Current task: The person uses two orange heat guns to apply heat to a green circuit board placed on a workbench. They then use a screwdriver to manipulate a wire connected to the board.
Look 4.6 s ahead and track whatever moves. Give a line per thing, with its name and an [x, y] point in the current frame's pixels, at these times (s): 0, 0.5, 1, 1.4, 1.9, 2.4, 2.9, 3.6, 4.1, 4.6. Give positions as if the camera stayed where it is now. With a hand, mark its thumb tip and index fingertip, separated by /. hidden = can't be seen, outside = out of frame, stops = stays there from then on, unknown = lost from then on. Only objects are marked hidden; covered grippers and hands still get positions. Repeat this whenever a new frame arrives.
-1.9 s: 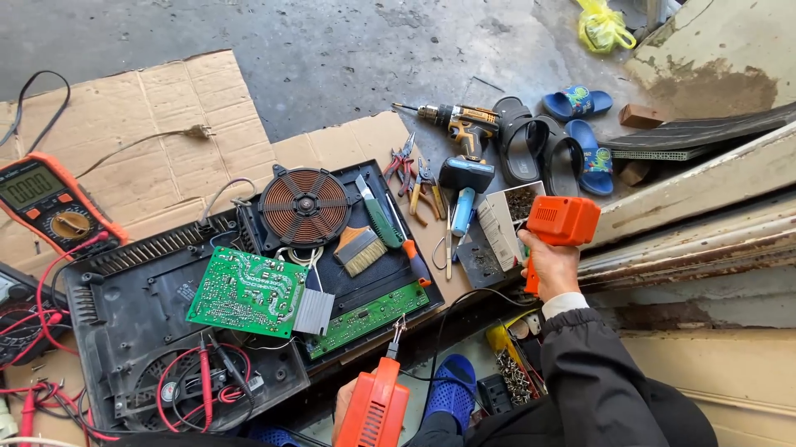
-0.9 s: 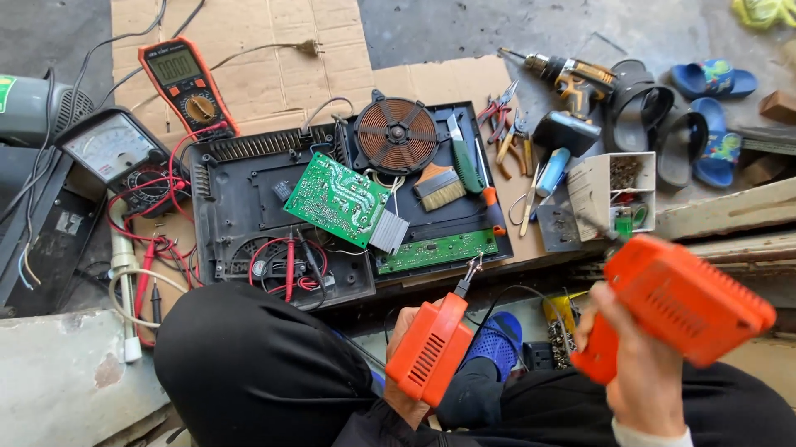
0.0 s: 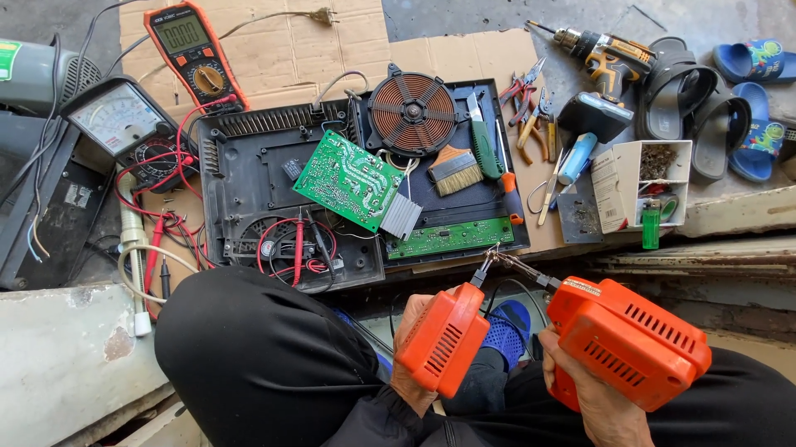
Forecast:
orange soldering gun with white label: [624, 341] [619, 342] [618, 341] [619, 342] [614, 342] [611, 344] stops
left hand: [437, 307]/[449, 306] [435, 306]/[449, 309] [439, 311]/[448, 309] [437, 312]/[448, 307] [439, 314]/[448, 310] [443, 315]/[449, 311] [445, 315]/[450, 313] [444, 306]/[450, 315] [443, 309]/[451, 314] [454, 311]/[452, 315]
right hand: [542, 336]/[562, 335] [542, 337]/[545, 329] [543, 339]/[541, 338] [541, 339]/[545, 342] [537, 338]/[554, 346] [536, 339]/[559, 347] [539, 338]/[562, 341] [544, 346]/[571, 350] [547, 345]/[569, 340] [542, 345]/[564, 346]

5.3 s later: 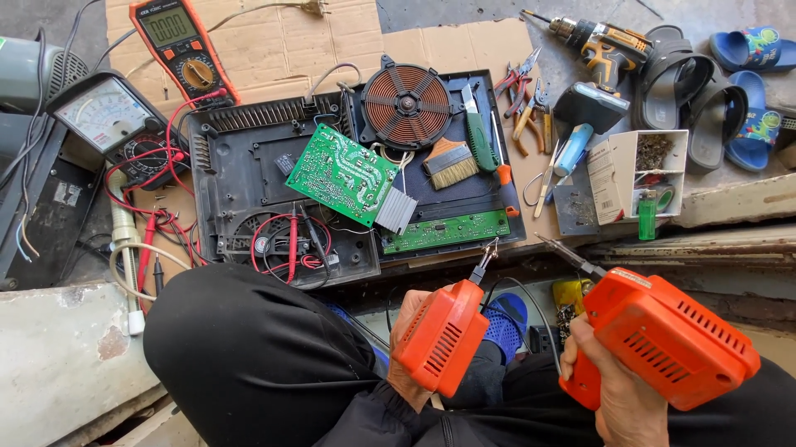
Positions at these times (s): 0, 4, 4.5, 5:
orange soldering gun: [442, 334] [408, 301] hidden hidden
orange soldering gun with white label: [659, 338] [620, 266] [621, 271] [651, 293]
left hand: [439, 292]/[443, 320] [418, 304]/[402, 278] unknown
right hand: [575, 321]/[578, 318] [583, 248]/[591, 249] [588, 246]/[582, 254] [603, 274]/[603, 279]

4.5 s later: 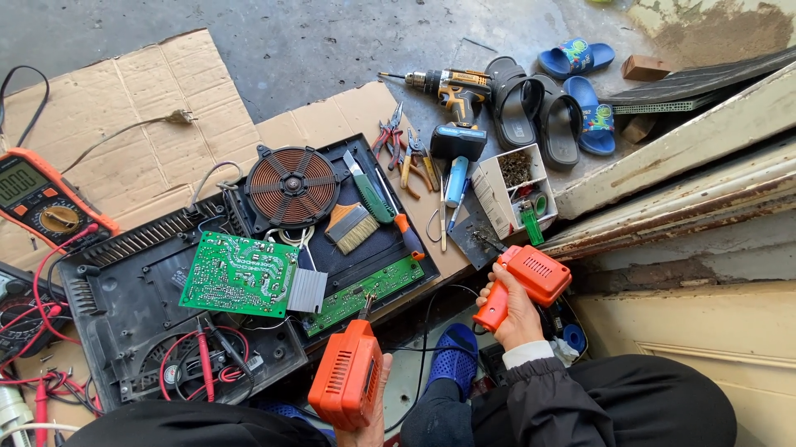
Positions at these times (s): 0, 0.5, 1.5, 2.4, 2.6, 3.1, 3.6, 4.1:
orange soldering gun with white label: [527, 279] [550, 298] [533, 351] [531, 354] [531, 354] [526, 354] stops
right hand: [493, 266]/[493, 273] [507, 292]/[510, 296] [469, 366]/[474, 354] [471, 372]/[492, 352] [472, 373]/[493, 350] [464, 374]/[491, 373] [468, 376]/[492, 345] [466, 377]/[491, 363]

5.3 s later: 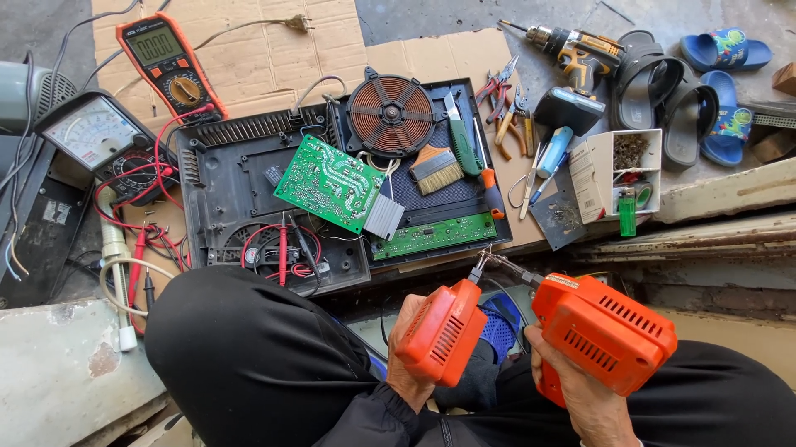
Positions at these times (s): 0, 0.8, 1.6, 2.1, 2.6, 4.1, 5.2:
orange soldering gun with white label: [601, 333] [626, 354] [614, 350] [613, 350] [611, 347] [606, 346] [625, 364]
left hand: [441, 313]/[444, 314] [435, 301]/[458, 297] [433, 303]/[446, 305] [432, 304]/[445, 307] [430, 305]/[441, 310] [432, 308]/[441, 309] [454, 321]/[447, 290]
right hand: [528, 331]/[542, 341] [545, 346]/[552, 344] [538, 345]/[556, 355] [537, 344]/[554, 363] [535, 343]/[551, 361] [535, 347]/[551, 345] [547, 355]/[560, 336]

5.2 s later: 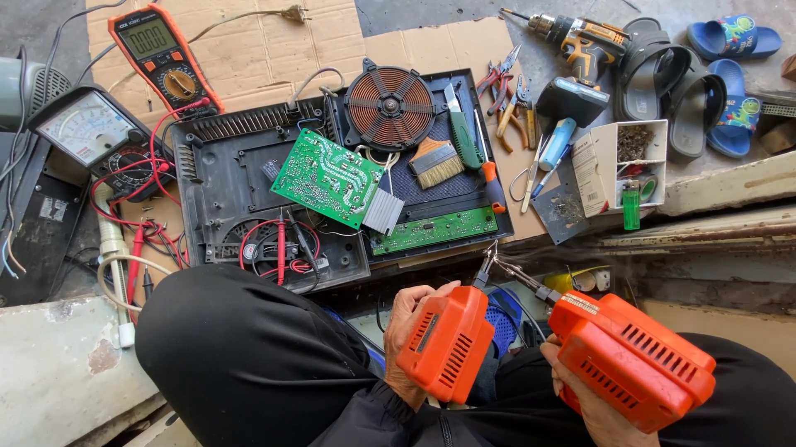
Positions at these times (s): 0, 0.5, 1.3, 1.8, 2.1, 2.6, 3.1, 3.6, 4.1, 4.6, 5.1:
orange soldering gun with white label: [629, 359] [629, 356] [624, 354] [623, 355] [625, 354] [612, 355] [614, 354] [614, 351] [627, 344] [617, 338] [616, 338]
left hand: [456, 315]/[448, 284] [457, 315]/[448, 282] [447, 301]/[442, 307] [447, 300]/[444, 309] [449, 300]/[445, 310] [459, 311]/[448, 286] [451, 301]/[444, 307] [454, 313]/[447, 300] [455, 314]/[448, 300] [439, 297]/[445, 306] [448, 306]/[447, 301]
right hand: [550, 350]/[563, 330] [553, 347]/[602, 321] [545, 345]/[569, 330] [547, 347]/[574, 330] [546, 344]/[569, 331] [549, 354]/[576, 336] [545, 351]/[573, 339] [546, 346]/[567, 352] [548, 336]/[575, 330] [540, 332]/[550, 346] [537, 334]/[548, 343]

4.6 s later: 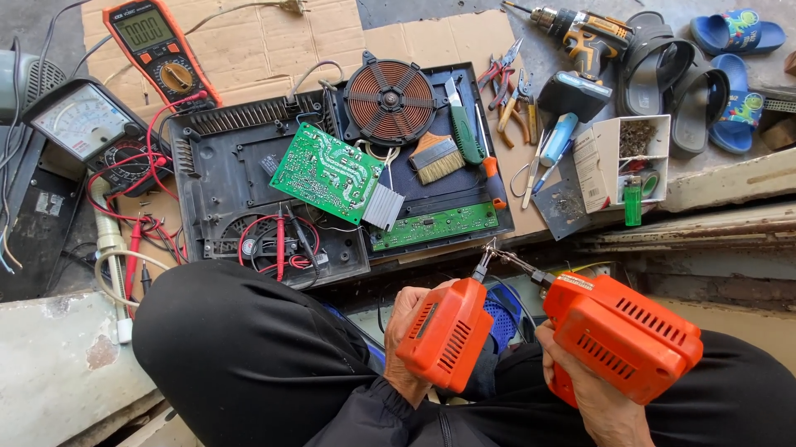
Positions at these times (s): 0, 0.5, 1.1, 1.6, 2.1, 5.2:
orange soldering gun with white label: [618, 337] [617, 336] [614, 336] [614, 334] [626, 337] [616, 252]
right hand: [540, 331]/[551, 344] [537, 333]/[549, 341] [536, 333]/[552, 344] [538, 329]/[549, 331] [545, 329]/[551, 332] [571, 234]/[585, 241]

